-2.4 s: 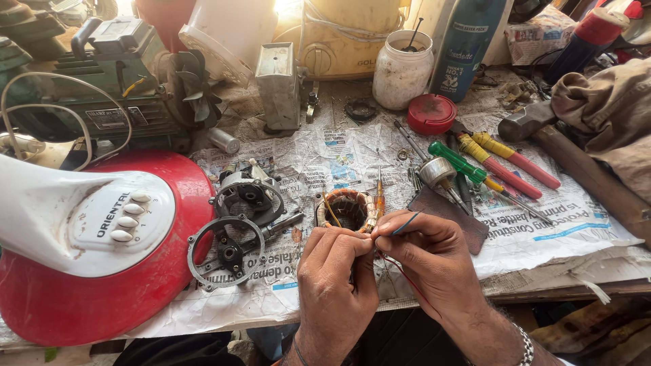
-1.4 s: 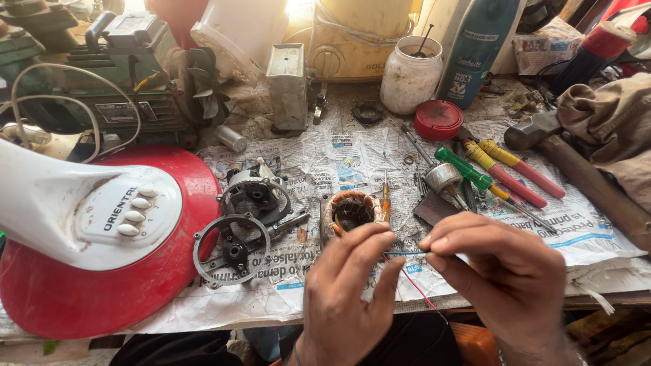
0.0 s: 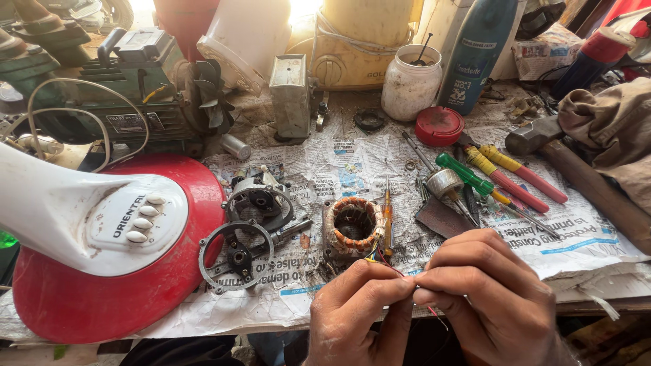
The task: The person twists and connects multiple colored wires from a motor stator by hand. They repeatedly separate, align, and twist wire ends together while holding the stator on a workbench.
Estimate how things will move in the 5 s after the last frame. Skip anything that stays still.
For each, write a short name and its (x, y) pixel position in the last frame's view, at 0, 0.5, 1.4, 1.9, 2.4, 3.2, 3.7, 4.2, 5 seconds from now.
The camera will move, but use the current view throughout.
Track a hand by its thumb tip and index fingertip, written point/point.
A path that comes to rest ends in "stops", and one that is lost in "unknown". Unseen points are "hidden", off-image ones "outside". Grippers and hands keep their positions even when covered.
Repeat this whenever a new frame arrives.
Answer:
left hand: (416, 292)/(410, 283) (416, 290)/(409, 276) (409, 288)/(406, 278) (407, 288)/(402, 279) (412, 292)/(407, 282) (402, 282)/(398, 273) stops
right hand: (412, 289)/(426, 272) (419, 315)/(434, 273) (411, 285)/(431, 279) (414, 282)/(421, 267) (412, 276)/(429, 280) (423, 275)/(424, 261) (423, 249)/(427, 235) (414, 285)/(419, 262) (414, 253)/(416, 238)

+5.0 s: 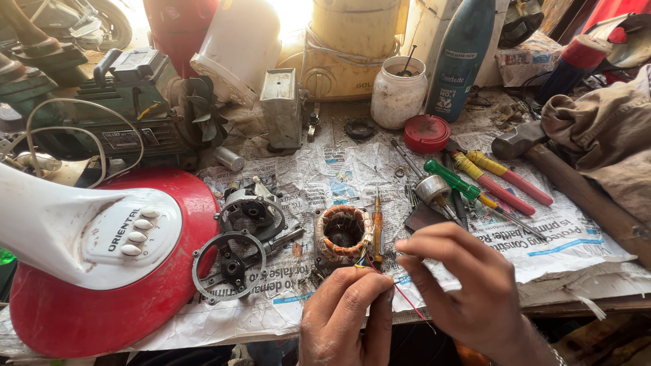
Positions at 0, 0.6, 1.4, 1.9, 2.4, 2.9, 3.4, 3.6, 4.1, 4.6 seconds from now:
bunch of colored stator wires: (393, 282) (401, 288) (392, 280) (391, 280) (393, 282) (369, 269) (378, 271) (372, 271) (365, 275) (374, 271)
left hand: (392, 289)/(386, 279) (395, 295)/(396, 281) (390, 285)/(387, 276) (390, 286)/(385, 277) (390, 286)/(385, 275) (345, 277)/(330, 271) (442, 318)/(437, 286) (417, 305)/(413, 266) (400, 291)/(394, 282) (383, 283)/(379, 275)
right hand: (404, 259)/(407, 243) (408, 279)/(413, 273) (409, 281)/(403, 263) (396, 261)/(401, 248) (403, 273)/(407, 280) (404, 309)/(393, 299) (443, 276)/(434, 261) (438, 287)/(431, 272) (421, 262)/(429, 273) (411, 265)/(407, 256)

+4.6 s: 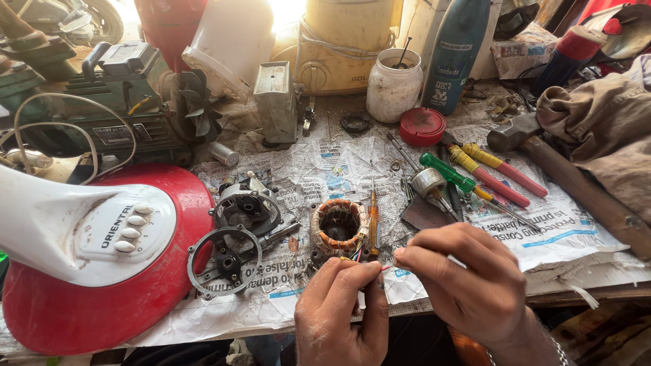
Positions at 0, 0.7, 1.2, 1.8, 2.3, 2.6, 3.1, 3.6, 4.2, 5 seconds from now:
right hand: (407, 258)/(403, 249) (393, 263)/(395, 251) (415, 238)/(413, 228) (405, 263)/(407, 282) (382, 266)/(394, 255) (392, 268)/(397, 266) (387, 251)/(396, 242) (380, 266)/(392, 257) (403, 271)/(404, 270) (395, 275)/(401, 264)

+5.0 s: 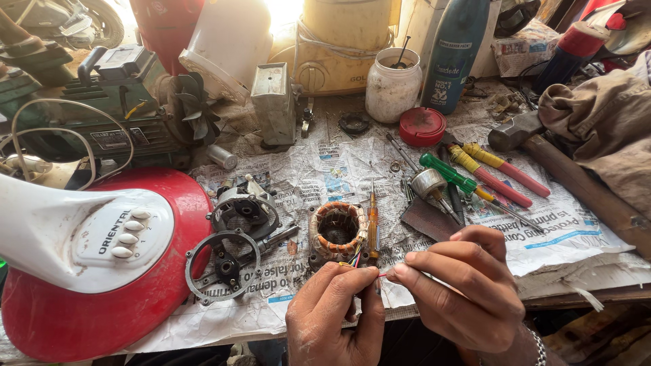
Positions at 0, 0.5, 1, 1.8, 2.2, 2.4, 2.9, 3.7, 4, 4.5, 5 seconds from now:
right hand: (395, 278)/(401, 267) (400, 278)/(406, 280) (402, 265)/(410, 268) (395, 275)/(390, 266) (398, 264)/(401, 286) (392, 241)/(401, 231) (395, 272)/(388, 265) (381, 267)/(390, 262) (390, 276)/(385, 269) (391, 251)/(378, 265) (387, 276)/(391, 269)

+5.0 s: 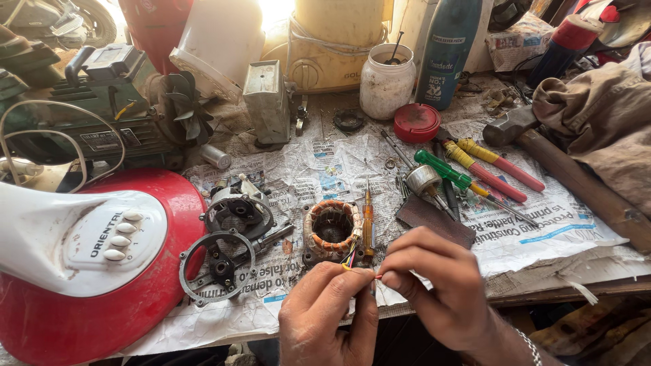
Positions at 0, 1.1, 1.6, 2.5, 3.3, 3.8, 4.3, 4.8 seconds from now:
bunch of colored stator wires: (357, 267) (357, 267) (364, 275) (359, 269) (362, 267) (361, 267) (373, 290) (373, 290)
left hand: (371, 287)/(368, 274) (368, 286)/(366, 272) (384, 308)/(388, 292) (378, 288)/(381, 263) (369, 281)/(371, 263) (364, 287)/(365, 268) (272, 275)/(261, 246) (323, 298)/(324, 253)
right hand: (383, 274)/(388, 266) (390, 273)/(393, 268) (393, 292)/(394, 272) (404, 262)/(411, 267) (392, 258)/(399, 250) (395, 238)/(385, 241) (357, 269)/(342, 242) (359, 271)/(345, 249)

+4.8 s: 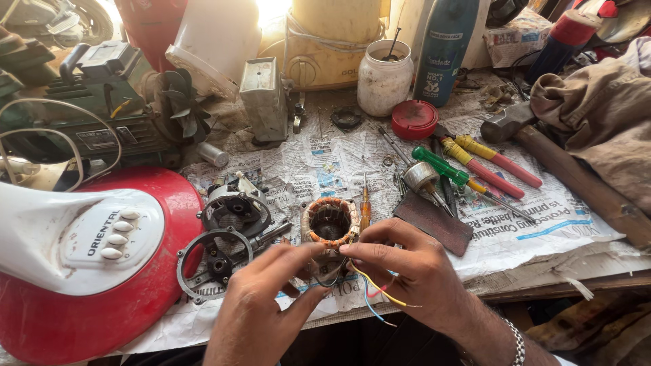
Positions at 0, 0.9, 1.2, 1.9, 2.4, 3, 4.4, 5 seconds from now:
bunch of colored stator wires: (372, 287) (377, 269) (370, 270) stops
left hand: (321, 295)/(322, 250) (346, 274)/(334, 240) (352, 269)/(359, 244) (354, 262)/(357, 241) (356, 255)/(359, 235) (347, 254)/(355, 239) (351, 250)/(359, 238) (350, 248)/(360, 236)
right hand: (357, 268)/(343, 246) (357, 277)/(355, 255) (369, 277)/(367, 262) (377, 264)/(367, 247) (373, 263)/(369, 252) (368, 259)/(369, 256) (376, 255)/(368, 248) (370, 253)/(370, 247)

